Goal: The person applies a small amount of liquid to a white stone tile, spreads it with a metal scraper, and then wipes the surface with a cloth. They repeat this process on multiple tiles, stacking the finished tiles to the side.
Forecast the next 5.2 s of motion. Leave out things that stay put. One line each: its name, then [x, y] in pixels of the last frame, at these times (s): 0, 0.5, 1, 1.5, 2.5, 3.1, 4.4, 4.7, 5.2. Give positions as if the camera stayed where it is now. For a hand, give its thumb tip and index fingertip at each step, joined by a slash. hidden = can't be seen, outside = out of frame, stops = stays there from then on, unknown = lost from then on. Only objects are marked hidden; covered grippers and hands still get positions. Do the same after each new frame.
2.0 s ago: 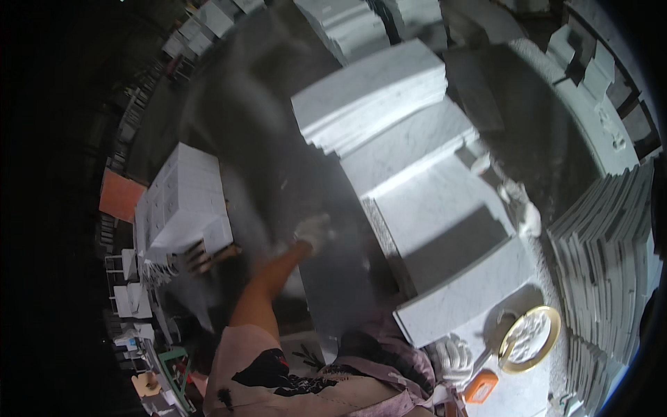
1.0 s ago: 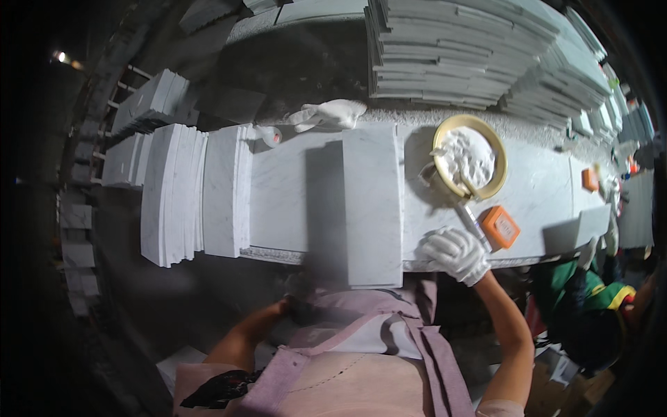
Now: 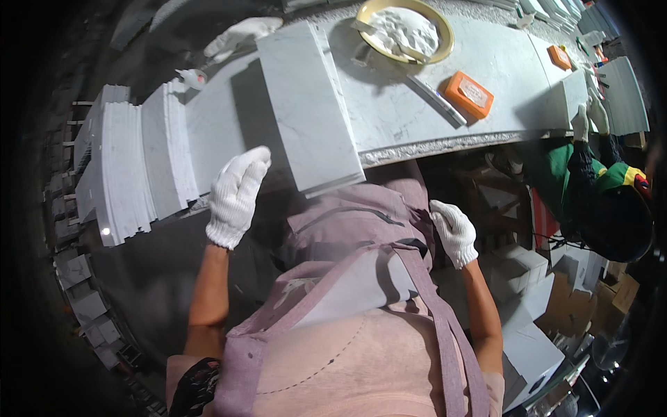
left hand: [261, 170]/[264, 161] [280, 277]/[277, 278] [270, 259]/[267, 258] [267, 272]/[262, 268] [295, 108]/[260, 96] [287, 109]/[265, 94] [318, 148]/[318, 121] [327, 84]/[316, 53] [326, 188]/[324, 159]
right hand: [437, 218]/[436, 207] [408, 292]/[405, 291] [399, 298]/[396, 300] [422, 258]/[423, 260] [348, 138]/[346, 112] [399, 187]/[403, 172] [429, 200]/[424, 191] [397, 183]/[385, 173] [398, 134]/[388, 128]

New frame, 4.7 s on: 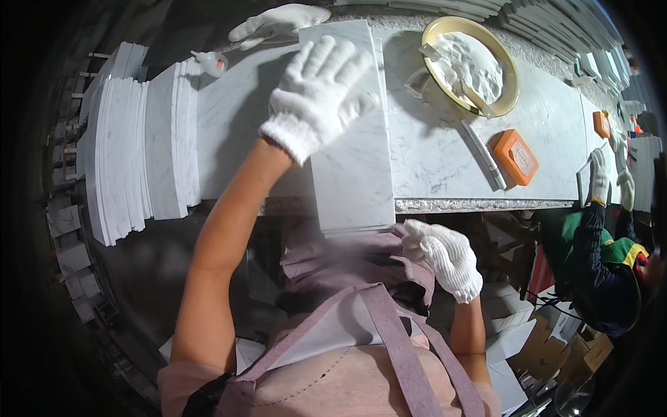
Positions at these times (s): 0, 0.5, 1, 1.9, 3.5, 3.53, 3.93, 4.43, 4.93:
flat metal scraper blade: [475, 99] [475, 99] [475, 99] [474, 96] [426, 147] [421, 149] [391, 147] [426, 143] [452, 164]
left hand: [372, 109]/[366, 67] [356, 257]/[355, 211] [373, 178]/[376, 136] [341, 201]/[339, 181] [341, 199]/[346, 180] [342, 199]/[346, 180] [344, 199]/[338, 183] [330, 181]/[329, 164] [234, 71]/[201, 74]
right hand: [424, 242]/[412, 226] [436, 186]/[424, 173] [432, 181]/[425, 168] [487, 115]/[496, 94] [457, 157]/[452, 148] [449, 163]/[444, 152] [422, 168]/[416, 148] [431, 168]/[436, 142] [445, 181]/[436, 173]

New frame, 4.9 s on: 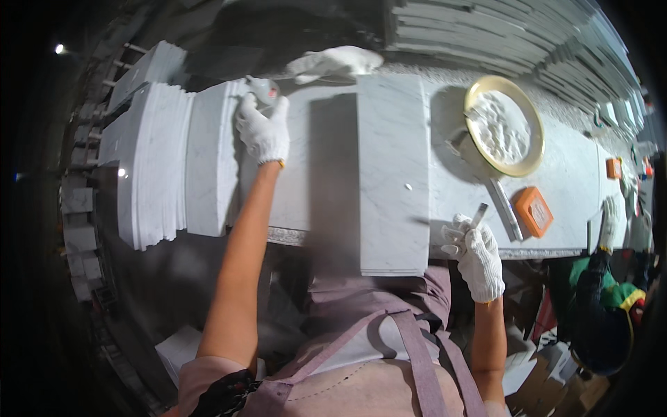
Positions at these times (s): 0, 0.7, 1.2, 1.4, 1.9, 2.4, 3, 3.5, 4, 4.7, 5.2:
small translucent glue bottle: [264, 92] [292, 138] [308, 151] [310, 151] [301, 157] [347, 181] [370, 182] [366, 177] [374, 181] [378, 182] [381, 183]
flat metal scraper blade: [478, 217] [423, 181] [405, 182] [405, 180] [449, 174] [471, 188] [481, 189] stops
left hand: [283, 100]/[250, 96] [308, 132]/[287, 126] [327, 152]/[306, 141] [324, 150]/[304, 140] [319, 153]/[297, 137] [347, 187]/[335, 151] [347, 187]/[361, 160] [337, 189]/[345, 162] [333, 186]/[354, 167] [338, 191]/[361, 171] [339, 190]/[363, 173]
right hand: [470, 232]/[463, 223] [442, 200]/[440, 183] [424, 189]/[426, 181] [425, 186]/[428, 180] [467, 189]/[465, 168] [473, 205]/[464, 197] [480, 211]/[468, 197] stops

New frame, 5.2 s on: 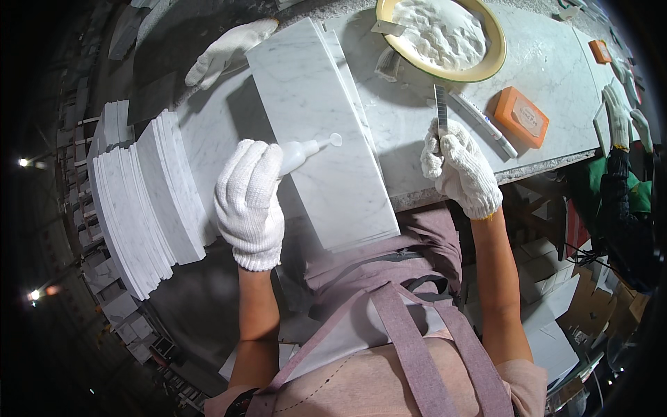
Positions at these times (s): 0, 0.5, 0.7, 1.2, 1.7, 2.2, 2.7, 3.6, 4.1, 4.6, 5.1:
small translucent glue bottle: [293, 155] [293, 155] [293, 156] [293, 155] [276, 158] [234, 143] [224, 112] [220, 99] [241, 126] [239, 135] [236, 99]
flat metal scraper blade: [441, 112] [442, 111] [442, 111] [442, 111] [440, 112] [417, 111] [395, 119] [397, 118] [453, 119] [455, 70] [436, 49]
left hand: [273, 175]/[279, 150] [271, 175]/[280, 151] [270, 175]/[280, 151] [272, 175]/[279, 151] [279, 177]/[257, 147] [246, 146]/[226, 131] [231, 113]/[214, 112] [228, 101]/[218, 100] [245, 126]/[212, 114] [259, 133]/[241, 122] [250, 104]/[236, 107]

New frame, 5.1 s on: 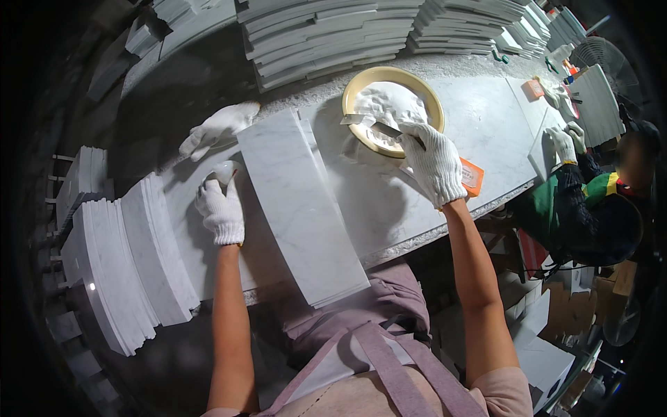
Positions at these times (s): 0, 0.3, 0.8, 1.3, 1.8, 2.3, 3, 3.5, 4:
flat metal scraper blade: [388, 131] [385, 132] [386, 132] [364, 193] [345, 208] [357, 207] [373, 210] [386, 192] [380, 187]
left hand: [230, 178]/[216, 180] [230, 176]/[216, 180] [230, 180]/[214, 175] [232, 176]/[216, 172] [233, 173]/[215, 170] [230, 177]/[220, 177] [221, 207]/[200, 200] [302, 244]/[270, 202] [321, 210]/[308, 164]
right hand: [403, 139]/[403, 132] [401, 136]/[399, 131] [405, 137]/[401, 131] [386, 195]/[382, 187] [366, 216]/[362, 204] [380, 223]/[376, 201] [386, 227]/[381, 214] [392, 206]/[391, 192] [390, 205]/[393, 191]

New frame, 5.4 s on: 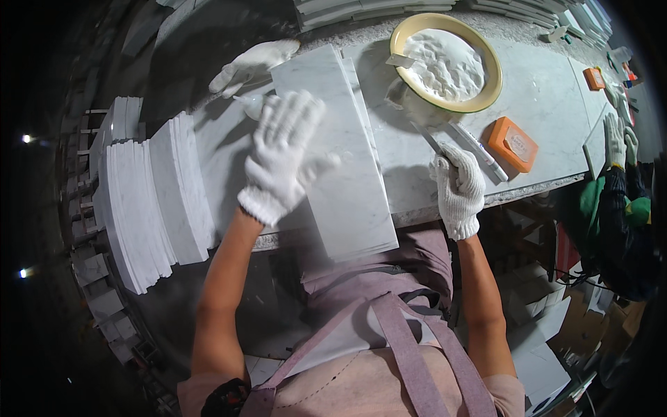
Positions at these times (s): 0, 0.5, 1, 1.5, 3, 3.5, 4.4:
flat metal scraper blade: [429, 140] [445, 143] [442, 134] [362, 141] [335, 156] [339, 144] [458, 152]
left hand: [352, 161]/[328, 97] [359, 139]/[348, 79] [371, 190]/[366, 148] [381, 263]/[376, 239] [378, 250]/[375, 241] [378, 252]/[379, 238] [343, 200]/[329, 171]
right hand: [438, 163]/[442, 148] [450, 162]/[446, 152] [449, 163]/[449, 140] [397, 153]/[387, 130] [377, 172]/[349, 148] [380, 149]/[359, 133] [468, 177]/[466, 159]

